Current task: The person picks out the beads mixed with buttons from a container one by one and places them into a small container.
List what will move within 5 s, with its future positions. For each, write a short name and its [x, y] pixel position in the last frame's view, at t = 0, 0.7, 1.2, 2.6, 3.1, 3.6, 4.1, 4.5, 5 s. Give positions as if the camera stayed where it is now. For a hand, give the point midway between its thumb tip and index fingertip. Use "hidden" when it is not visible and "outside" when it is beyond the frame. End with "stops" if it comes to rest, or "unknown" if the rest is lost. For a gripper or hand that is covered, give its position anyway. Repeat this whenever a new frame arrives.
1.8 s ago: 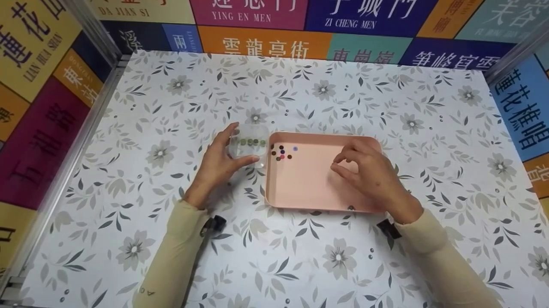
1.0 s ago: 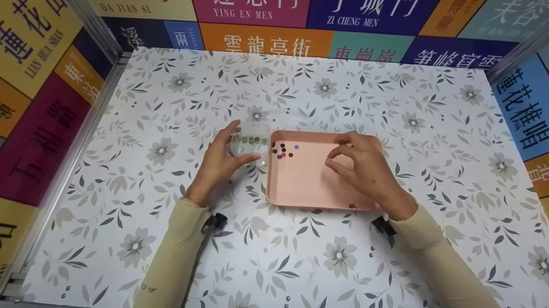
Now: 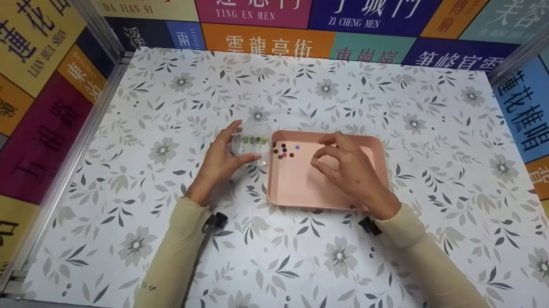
small pale translucent bead: [314, 160] [306, 158] [305, 158] [289, 152] [283, 151] [278, 148] [274, 147] [272, 147] [267, 149]
right hand: [318, 158] [311, 156] [309, 155] [293, 150] [287, 149] [283, 147] [278, 144] [276, 145] [272, 146]

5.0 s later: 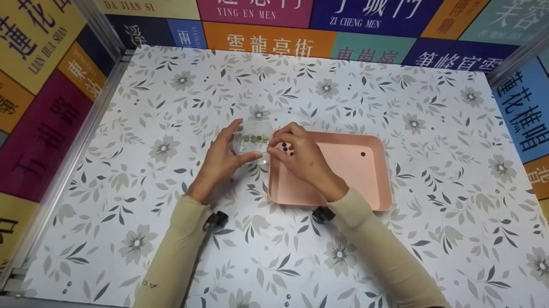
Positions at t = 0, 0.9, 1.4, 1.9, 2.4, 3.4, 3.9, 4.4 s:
right hand: [273, 145] [271, 143] [272, 145] [280, 145] [303, 153] [336, 174] [344, 185] [355, 199]

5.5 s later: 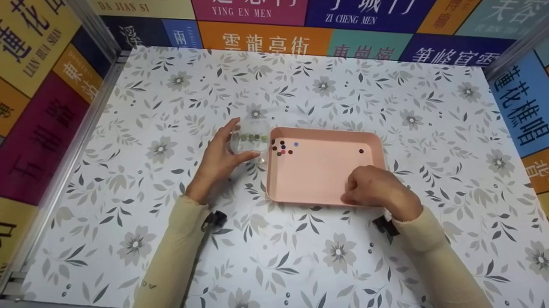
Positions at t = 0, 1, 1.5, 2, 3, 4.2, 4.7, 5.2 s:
small gray glassy bead: hidden [329, 172] [324, 163] [319, 156] [308, 152] [290, 148] [284, 148] [284, 147]
right hand: [353, 196] [336, 171] [329, 161] [324, 155] [311, 150] [294, 145] [289, 146] [287, 144]

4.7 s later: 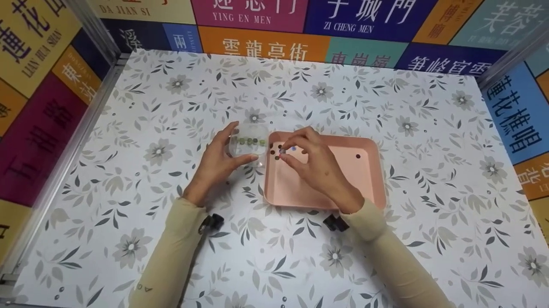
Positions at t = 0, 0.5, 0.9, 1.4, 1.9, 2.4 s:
small gray glassy bead: [282, 152] [282, 151] [278, 150] [272, 146] [269, 145] [266, 147]
right hand: [287, 150] [285, 148] [282, 146] [275, 144] [273, 143] [270, 144]

